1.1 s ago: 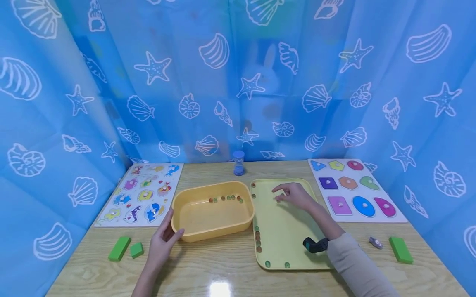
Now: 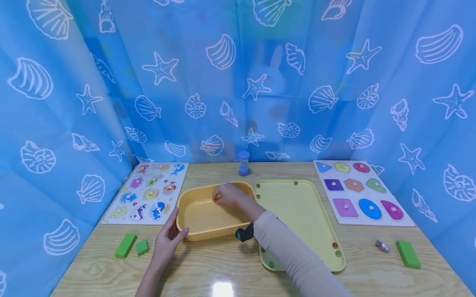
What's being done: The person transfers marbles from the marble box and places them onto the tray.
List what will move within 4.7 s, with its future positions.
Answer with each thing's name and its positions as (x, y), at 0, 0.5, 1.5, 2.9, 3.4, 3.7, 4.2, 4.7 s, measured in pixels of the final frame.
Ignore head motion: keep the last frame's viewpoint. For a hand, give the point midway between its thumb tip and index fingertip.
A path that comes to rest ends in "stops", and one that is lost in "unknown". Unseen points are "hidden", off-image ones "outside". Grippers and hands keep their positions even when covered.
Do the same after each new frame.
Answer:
red glass marble: (215, 199) (247, 185) hidden hidden hidden hidden hidden hidden
green glass marble: (222, 199) (222, 199) (222, 199) (258, 184) (286, 198) stops
right hand: (219, 200) (249, 184) (249, 182) (260, 182) (285, 193) (265, 182) (234, 191) (235, 188)

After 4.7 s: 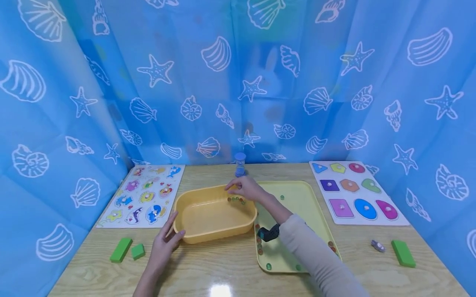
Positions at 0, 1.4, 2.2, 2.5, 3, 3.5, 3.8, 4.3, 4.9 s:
green glass marble: (229, 200) (230, 198) (235, 187) (275, 188) (282, 197) (282, 197) hidden hidden hidden
right hand: (231, 190) (232, 195) (239, 187) (275, 187) (286, 193) (245, 188) (238, 191) (237, 197) (237, 195)

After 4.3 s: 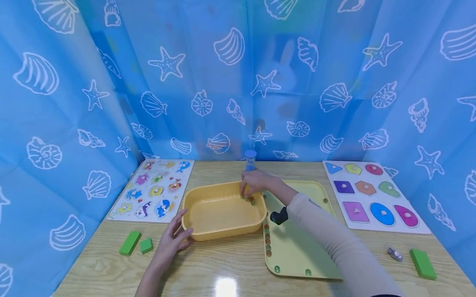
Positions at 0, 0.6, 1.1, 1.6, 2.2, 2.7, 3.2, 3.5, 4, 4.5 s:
green glass marble: (244, 196) (244, 196) (281, 189) (325, 201) stops
green glass marble: (248, 198) (248, 198) (248, 198) (248, 198) (248, 198) (248, 198) (247, 196) (247, 196) (250, 179) (295, 203)
right hand: (247, 196) (246, 193) (282, 188) (290, 195) (252, 191) (250, 192) (249, 195) (249, 195) (254, 179) (295, 200)

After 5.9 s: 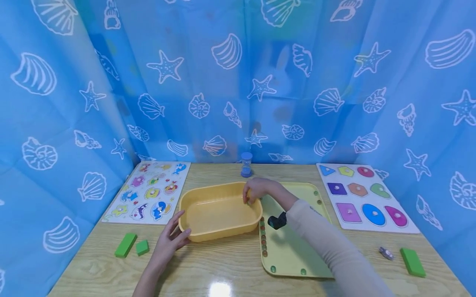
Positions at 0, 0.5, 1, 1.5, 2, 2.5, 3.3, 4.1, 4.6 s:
green glass marble: (248, 203) (248, 203) (248, 203) (246, 189) (280, 192) (288, 199) hidden hidden hidden
right hand: (252, 201) (252, 201) (251, 201) (248, 187) (281, 189) (283, 188) (250, 202) (254, 206) (249, 197)

